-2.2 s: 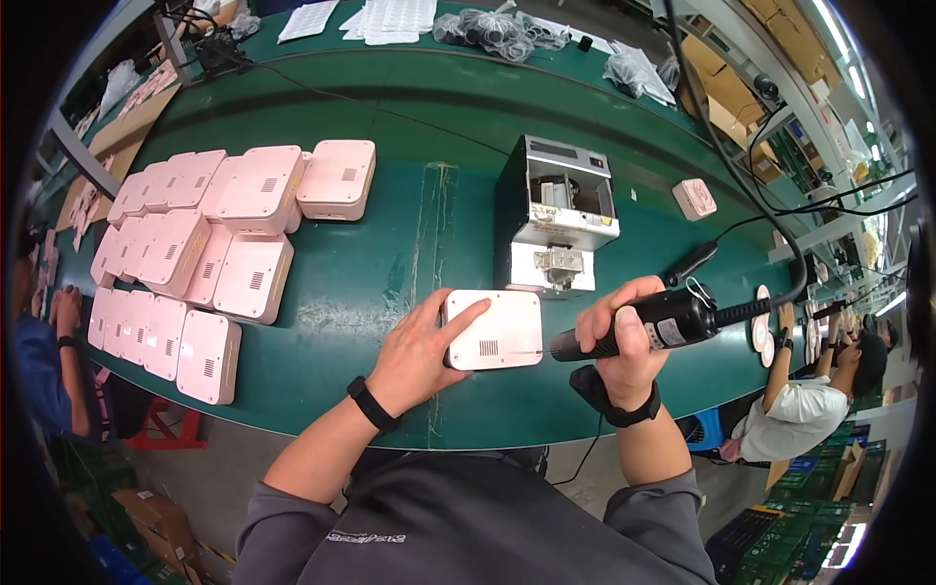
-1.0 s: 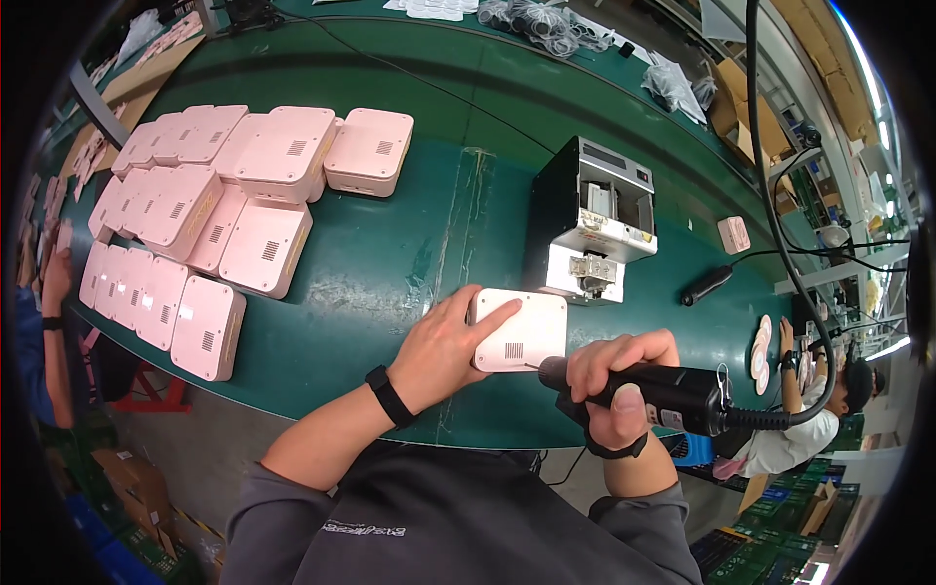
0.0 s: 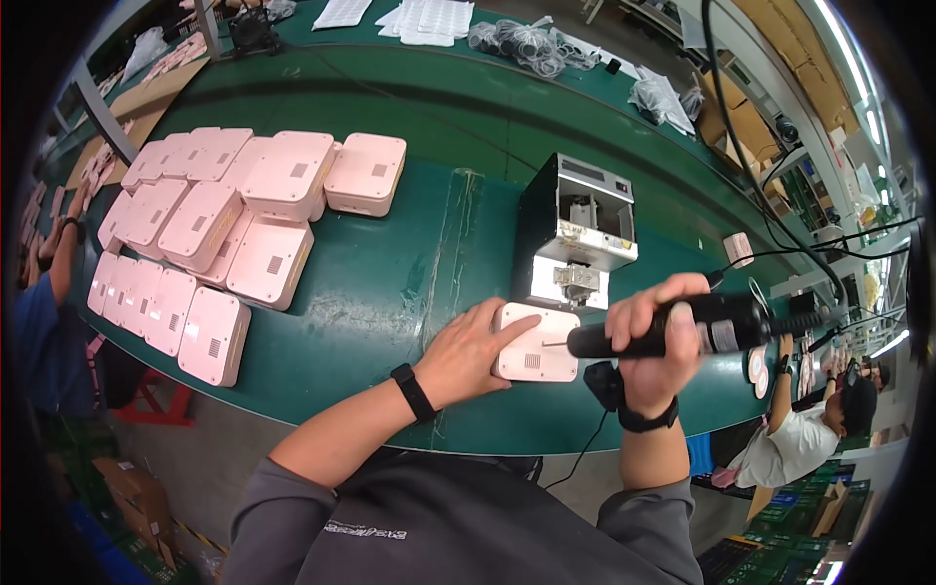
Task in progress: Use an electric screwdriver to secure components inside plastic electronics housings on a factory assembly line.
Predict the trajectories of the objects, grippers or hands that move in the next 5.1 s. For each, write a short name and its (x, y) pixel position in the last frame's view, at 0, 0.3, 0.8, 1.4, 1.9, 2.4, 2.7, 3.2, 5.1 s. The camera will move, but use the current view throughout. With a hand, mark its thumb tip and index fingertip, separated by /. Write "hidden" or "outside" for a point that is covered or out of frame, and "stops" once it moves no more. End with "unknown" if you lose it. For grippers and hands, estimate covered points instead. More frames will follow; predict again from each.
black electric screwdriver: (676, 328) (636, 381) (625, 358) (605, 373) (681, 354) (659, 351) (662, 353) (655, 327) (680, 271)
pink plastic housing: (537, 344) (531, 341) (527, 341) (530, 340) (460, 371) (468, 207) (647, 176) stops
pink plastic housing: (269, 260) (269, 260) (269, 260) (269, 260) (269, 260) (269, 260) (269, 260) (272, 267) (520, 345)
left hand: (506, 379)/(539, 316) (510, 376)/(538, 315) (516, 376)/(539, 319) (512, 376)/(541, 319) (456, 406)/(452, 338) (444, 218)/(471, 236) (461, 240)/(452, 210) (303, 327)/(273, 282) (489, 384)/(522, 326)
right hand: (677, 303)/(665, 289) (641, 384)/(626, 342) (630, 355)/(614, 321) (594, 375)/(599, 341) (695, 332)/(690, 317) (668, 327)/(662, 326) (674, 332)/(665, 331) (656, 301)/(648, 302) (688, 227)/(674, 225)

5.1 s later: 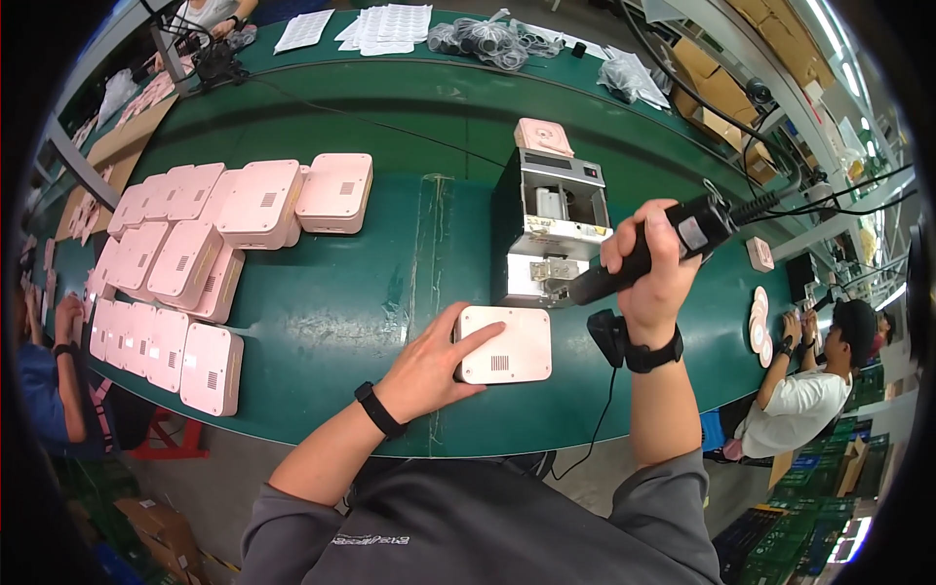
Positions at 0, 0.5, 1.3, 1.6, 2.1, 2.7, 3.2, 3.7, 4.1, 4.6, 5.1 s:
black electric screwdriver: (654, 252) (637, 281) (650, 247) (647, 273) (633, 275) (652, 253) (590, 281) (592, 265) (652, 242) (654, 335) (636, 340)
pink plastic housing: (503, 344) (500, 343) (528, 348) (528, 348) (529, 347) (528, 349) (528, 348) (525, 346) (495, 341) stops
left hand: (478, 385)/(503, 325) (477, 383)/(501, 324) (503, 389)/(529, 329) (506, 389)/(531, 329) (507, 388)/(532, 328) (506, 388)/(530, 331) (506, 388)/(531, 331) (502, 387)/(525, 330) (475, 383)/(495, 325) stops
right hand: (657, 204)/(642, 204) (637, 258)/(625, 254) (658, 217)/(644, 213) (650, 243)/(636, 238) (634, 249)/(620, 247) (659, 222)/(643, 218) (584, 262)/(574, 249) (591, 238)/(578, 233) (659, 212)/(643, 209) (657, 318)/(644, 303) (634, 324)/(624, 311)

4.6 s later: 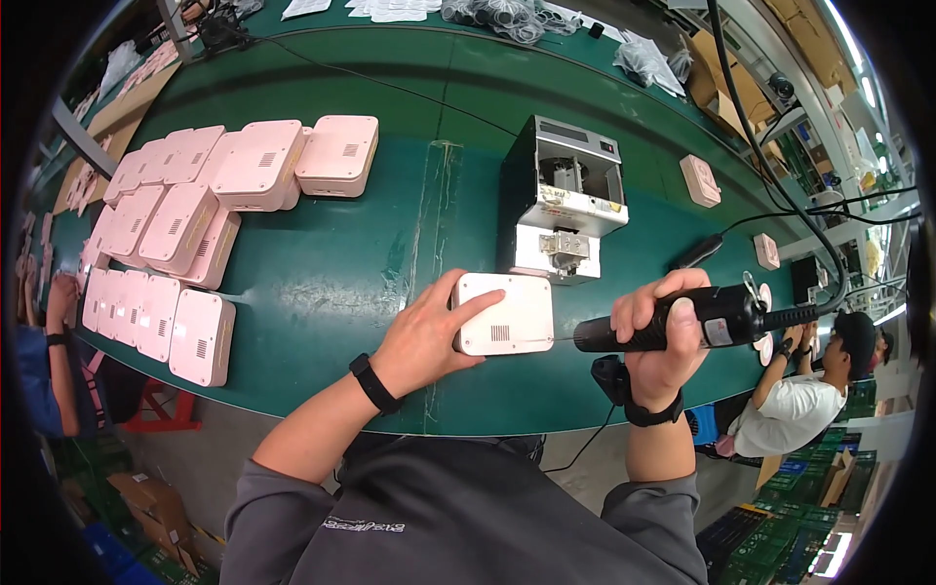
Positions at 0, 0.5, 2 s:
black electric screwdriver: (673, 322) (654, 325) (614, 368)
right hand: (679, 304)/(664, 287) (654, 308)/(643, 294) (601, 373)/(601, 331)

